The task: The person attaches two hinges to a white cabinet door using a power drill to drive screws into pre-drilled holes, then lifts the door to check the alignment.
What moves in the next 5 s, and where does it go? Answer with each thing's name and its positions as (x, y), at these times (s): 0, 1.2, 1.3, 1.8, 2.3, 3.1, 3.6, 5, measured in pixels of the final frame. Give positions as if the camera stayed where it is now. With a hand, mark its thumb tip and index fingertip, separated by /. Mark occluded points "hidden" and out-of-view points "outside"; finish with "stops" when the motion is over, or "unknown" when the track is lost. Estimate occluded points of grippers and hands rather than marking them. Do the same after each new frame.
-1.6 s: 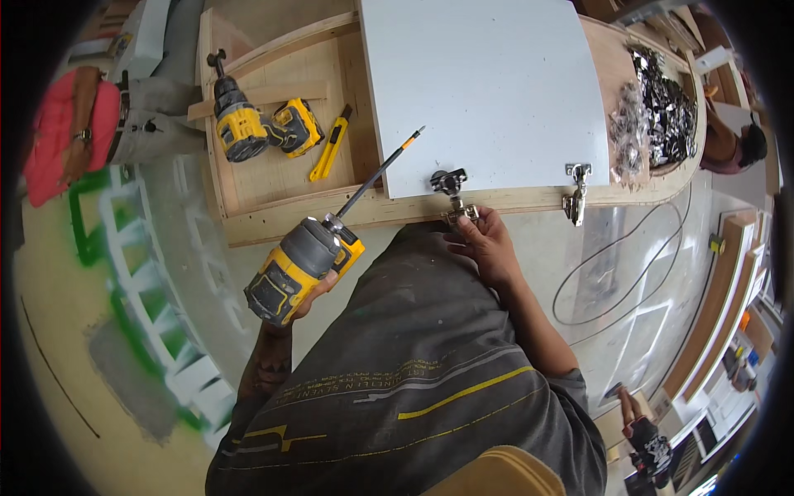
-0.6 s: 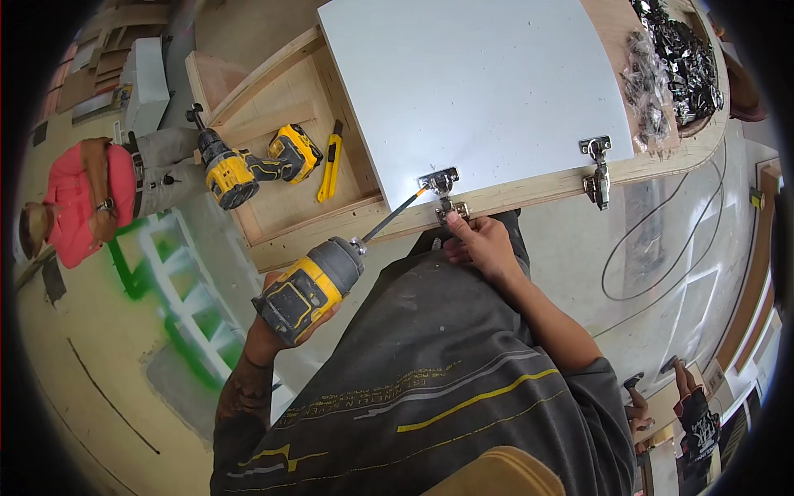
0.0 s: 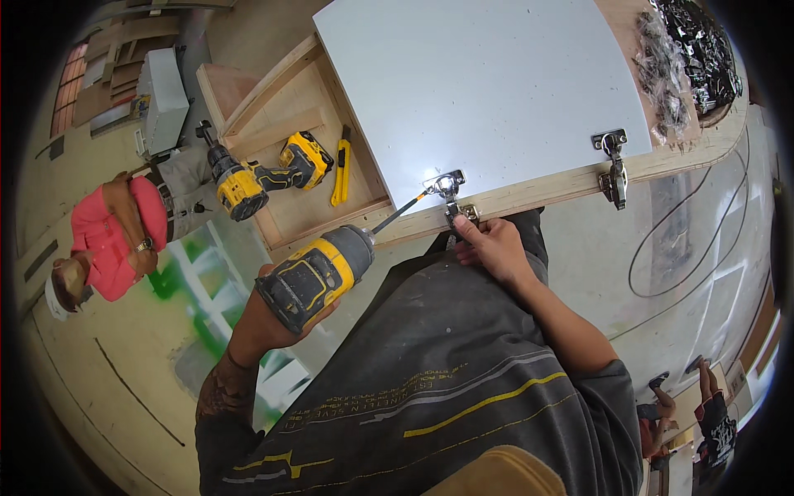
yellow and black impact driver with long bit: (316, 275) (315, 277) (315, 279) (316, 275) (334, 262) (344, 260) (303, 262) (385, 283)
left hand: (330, 307)/(335, 294) (331, 311)/(335, 297) (330, 313)/(334, 297) (333, 312)/(334, 291) (339, 302)/(344, 277) (354, 297)/(353, 273) (338, 294)/(335, 262) (408, 310)/(395, 287)
right hand: (459, 218)/(466, 239) (461, 222)/(466, 243) (460, 223)/(466, 244) (462, 222)/(467, 248) (461, 224)/(467, 250) (460, 223)/(464, 248) (647, 143)/(643, 142) (766, 166)/(764, 169)

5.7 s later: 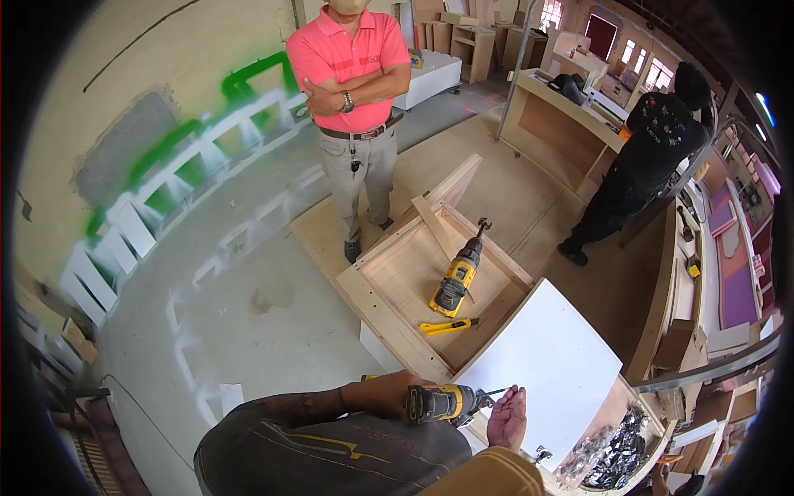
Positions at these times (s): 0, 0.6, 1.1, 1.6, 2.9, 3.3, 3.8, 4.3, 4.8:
yellow and black impact driver with long bit: (442, 403) (443, 409) (448, 413) (440, 406) (436, 405) (432, 402) (427, 401) (426, 393) (405, 410)
left hand: (420, 419)/(443, 397) (427, 422)/(448, 402) (428, 425)/(445, 410) (424, 419)/(442, 403) (415, 419)/(441, 400) (412, 415)/(434, 397) (405, 420)/(428, 401) (413, 415)/(424, 396) (394, 428)/(409, 405)
right hand: (521, 396)/(522, 389) (524, 406)/(519, 402) (530, 422)/(528, 419) outside (506, 404)/(498, 399) (503, 394)/(495, 390) (497, 396)/(489, 393) (496, 390)/(487, 388) (476, 399)/(472, 393)

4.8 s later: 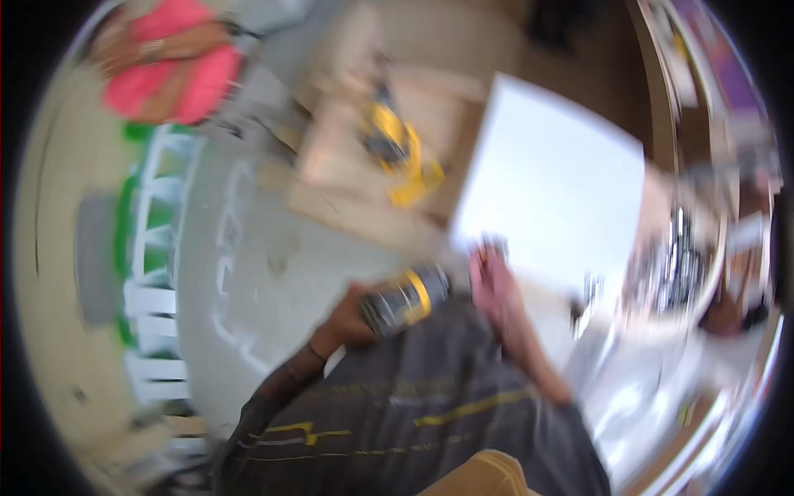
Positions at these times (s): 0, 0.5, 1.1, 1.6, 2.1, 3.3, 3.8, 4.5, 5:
yellow and black impact driver with long bit: (403, 301) (414, 283) (449, 257) (459, 251) (481, 247) (272, 190) (326, 138) (322, 144) (322, 144)
left hand: (401, 327)/(405, 293) (407, 312)/(408, 298) (429, 290)/(430, 269) (438, 288)/(439, 255) (450, 276)/(451, 239) (304, 178)/(305, 184) (346, 135)/(340, 139) (327, 173)/(318, 168) (474, 168)/(463, 172)
right hand: (489, 247)/(482, 242) (496, 254)/(488, 251) (498, 251)/(491, 245) (497, 252)/(490, 247) (502, 270)/(492, 264) (505, 271)/(511, 246) (559, 257)/(571, 243) (627, 275)/(641, 274) (616, 237)/(628, 241)

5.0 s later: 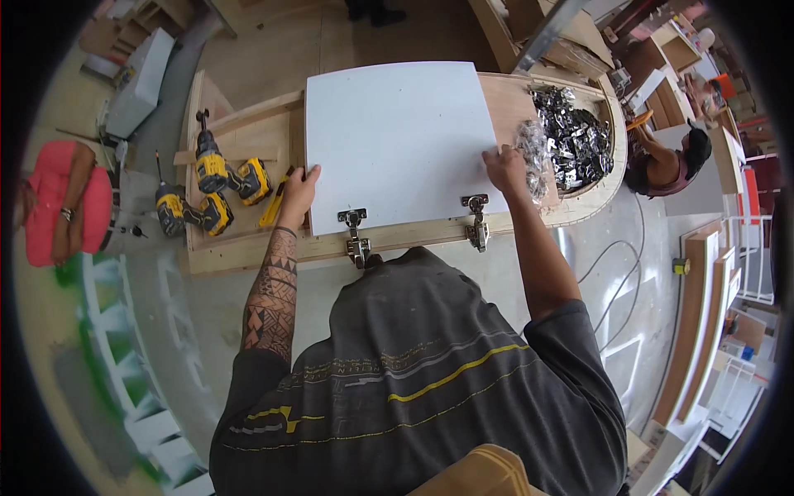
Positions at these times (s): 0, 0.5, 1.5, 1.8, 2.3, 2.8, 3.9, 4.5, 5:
white cabinet door with two hinges: (399, 143) (398, 134) (408, 397) (366, 380) (316, 368) (289, 357) (284, 308) (317, 274) (310, 292)
white cabinet door with two empty hinge holes: hidden hidden (316, 262) (316, 262) (316, 262) (305, 268) (413, 323) (437, 378) (417, 361)
left hand: (318, 166)/(314, 174) (305, 163)/(305, 165) (371, 387)/(367, 370) (348, 385)/(347, 374) (310, 398)/(302, 389) (295, 393)/(289, 386) (298, 324)/(301, 316) (315, 282)/(318, 274) (281, 315)/(282, 305)
right hand: (485, 151)/(502, 149) (490, 142)/(497, 151) (467, 331)/(471, 333) (458, 354)/(463, 354) (407, 319)/(411, 308) (336, 269)/(334, 254) (449, 351)/(449, 341) (462, 416)/(466, 405) (440, 395)/(443, 384)

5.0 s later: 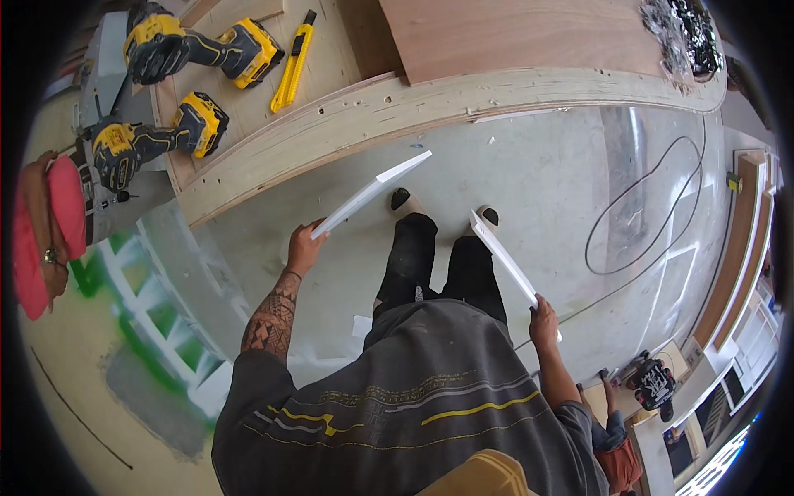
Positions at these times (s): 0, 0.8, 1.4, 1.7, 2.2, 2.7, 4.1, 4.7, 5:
white cabinet door with two hinges: (367, 195) hidden hidden hidden (203, 327) stops
white cabinet door with two empty hinge holes: (509, 267) (520, 272) (497, 263) (494, 261) (567, 278) (716, 162) hidden hidden hidden
left hand: (328, 232)/(327, 219) (347, 167)/(342, 155) (349, 162)/(344, 151) (357, 195)/(351, 185) (411, 245)/(415, 230) (484, 100)/(463, 12) unknown
right hand: (535, 308)/(539, 295) (542, 324)/(547, 310) (530, 318)/(532, 302) (527, 302)/(530, 287) (656, 375)/(667, 360) (735, 280)/(728, 259) unknown

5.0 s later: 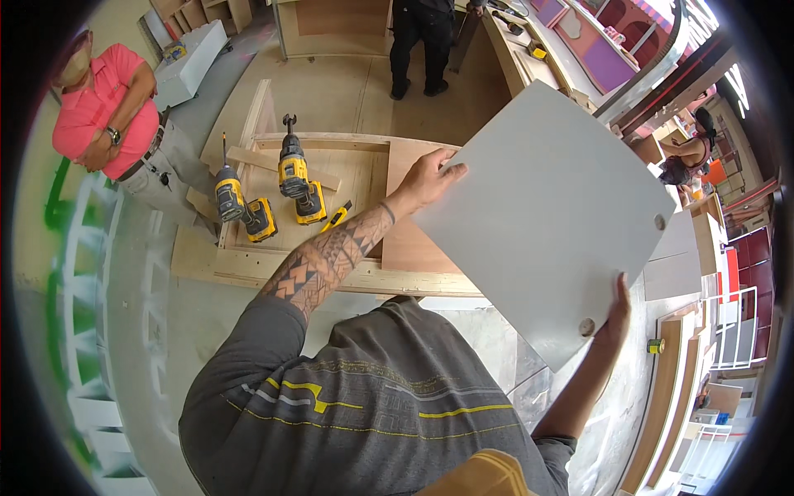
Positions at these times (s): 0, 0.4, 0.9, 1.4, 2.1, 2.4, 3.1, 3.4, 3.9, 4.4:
white cabinet door with two empty hinge holes: (552, 217) (502, 189) (444, 188) (455, 198) (453, 194) (461, 196) (455, 203) (464, 205) (471, 207) (471, 204)
left hand: (465, 166)/(462, 152) (416, 191)/(413, 192) (354, 195)/(362, 200) (379, 195)/(380, 200) (396, 201)/(384, 201) (407, 204)/(387, 197) (392, 233)/(389, 223) (395, 229)/(389, 217) (386, 238)/(377, 217) (381, 248)/(365, 225)
right hand: (627, 279)/(610, 266) (537, 245)/(532, 233) (457, 252)/(438, 254) (460, 265)/(445, 273) (527, 265)/(533, 262) (536, 261)/(539, 262) (520, 276)/(534, 264) (526, 274)/(538, 265) (525, 273)/(535, 266) (551, 248)/(551, 252)

